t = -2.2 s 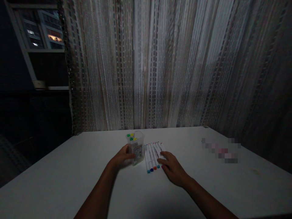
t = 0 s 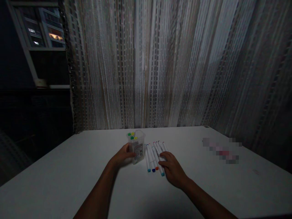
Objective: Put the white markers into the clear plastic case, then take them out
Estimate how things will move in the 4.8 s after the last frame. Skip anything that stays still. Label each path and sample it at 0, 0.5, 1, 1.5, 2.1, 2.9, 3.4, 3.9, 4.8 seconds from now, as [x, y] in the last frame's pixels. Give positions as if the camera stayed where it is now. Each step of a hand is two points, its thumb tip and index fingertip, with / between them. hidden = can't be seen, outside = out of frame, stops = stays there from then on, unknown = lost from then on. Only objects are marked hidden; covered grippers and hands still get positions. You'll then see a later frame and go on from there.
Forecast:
white marker with light blue cap: [158, 161] [158, 158] [159, 161] [159, 160] [156, 156] [156, 154] [157, 152] [138, 129] [136, 136]
right hand: [166, 165]/[158, 164] [164, 168]/[155, 168] [165, 165]/[158, 162] [165, 164]/[158, 159] [165, 164]/[158, 159] [162, 169]/[157, 165] [163, 154]/[160, 153] [141, 118]/[142, 121] [128, 137]/[133, 138]

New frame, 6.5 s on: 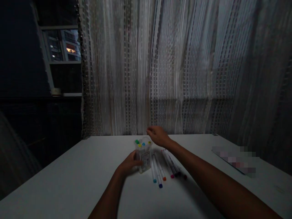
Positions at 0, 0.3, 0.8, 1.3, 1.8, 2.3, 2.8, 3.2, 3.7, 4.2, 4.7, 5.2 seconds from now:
white marker with teal cap: [153, 169] [153, 170] [156, 151] [147, 136] [145, 141] [144, 144] [142, 148] [142, 148] [142, 148] hidden hidden hidden
white marker with dark blue cap: [157, 171] [157, 171] [157, 171] [157, 171] [157, 171] [157, 171] [157, 171] [157, 171] [162, 167] [165, 145] [146, 136] [143, 139]
right hand: [148, 131]/[146, 134] [153, 163]/[155, 162] [159, 153]/[160, 151] [148, 127]/[148, 128] [140, 142]/[140, 143] [139, 141]/[141, 145] [145, 136]/[144, 138] [160, 154]/[160, 155] [163, 166]/[162, 164] [164, 147]/[166, 147] [153, 134]/[150, 134] [145, 133]/[142, 133]

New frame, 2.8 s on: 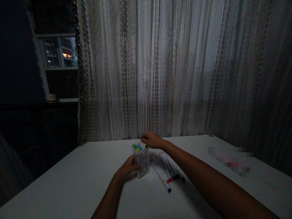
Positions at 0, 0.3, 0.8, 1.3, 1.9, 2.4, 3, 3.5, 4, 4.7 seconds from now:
white marker with dark blue cap: [161, 176] [161, 176] [160, 170] [161, 148] [143, 140] [140, 143] hidden hidden [138, 146] [138, 148]
right hand: [143, 139]/[142, 142] [158, 157]/[157, 158] [161, 169]/[161, 168] [162, 150]/[164, 149] [150, 137]/[148, 137] [142, 137]/[140, 137] [135, 144]/[136, 143] [137, 142]/[135, 144] [137, 143]/[136, 144] [143, 137]/[138, 137]

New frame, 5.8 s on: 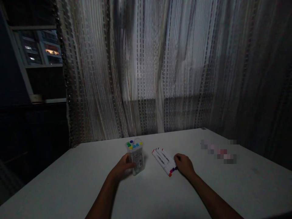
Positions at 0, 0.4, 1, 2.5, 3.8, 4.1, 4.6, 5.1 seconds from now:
white marker with orange cap: [161, 163] [159, 165] [156, 167] stops
white marker with red cap: [170, 158] [171, 163] [170, 164] stops
right hand: [176, 157]/[173, 160] [174, 159]/[173, 163] [167, 153]/[167, 155] [166, 159]/[165, 158] stops

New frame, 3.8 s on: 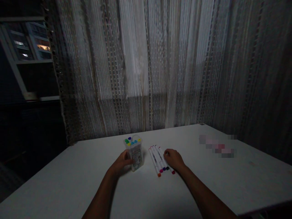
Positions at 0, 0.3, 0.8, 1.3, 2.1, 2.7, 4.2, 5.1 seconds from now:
white marker with red cap: [167, 161] [167, 161] [167, 161] [167, 161] [167, 161] [167, 161] [167, 161] [164, 154]
left hand: [134, 160]/[135, 151] [134, 160]/[135, 151] [134, 160]/[135, 151] [134, 161]/[135, 150] [135, 162]/[136, 150] [135, 162]/[136, 151] [133, 154]/[134, 148] [136, 161]/[135, 149]

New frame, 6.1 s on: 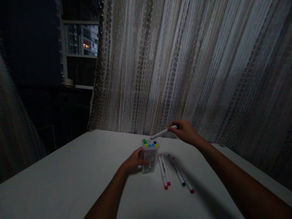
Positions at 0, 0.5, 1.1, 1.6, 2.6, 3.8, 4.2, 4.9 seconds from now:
white marker with dark blue cap: [155, 146] hidden hidden hidden [149, 143] hidden [149, 145] [149, 145]
white marker with purple cap: [163, 132] [149, 143] [150, 143] [149, 143] hidden hidden [150, 141] [151, 141]
right hand: [169, 129]/[169, 131] [148, 140]/[147, 141] [154, 140]/[151, 139] [152, 141]/[148, 140] [148, 137]/[147, 141] [147, 141]/[149, 144] [150, 137]/[149, 139] [144, 146]/[147, 150]

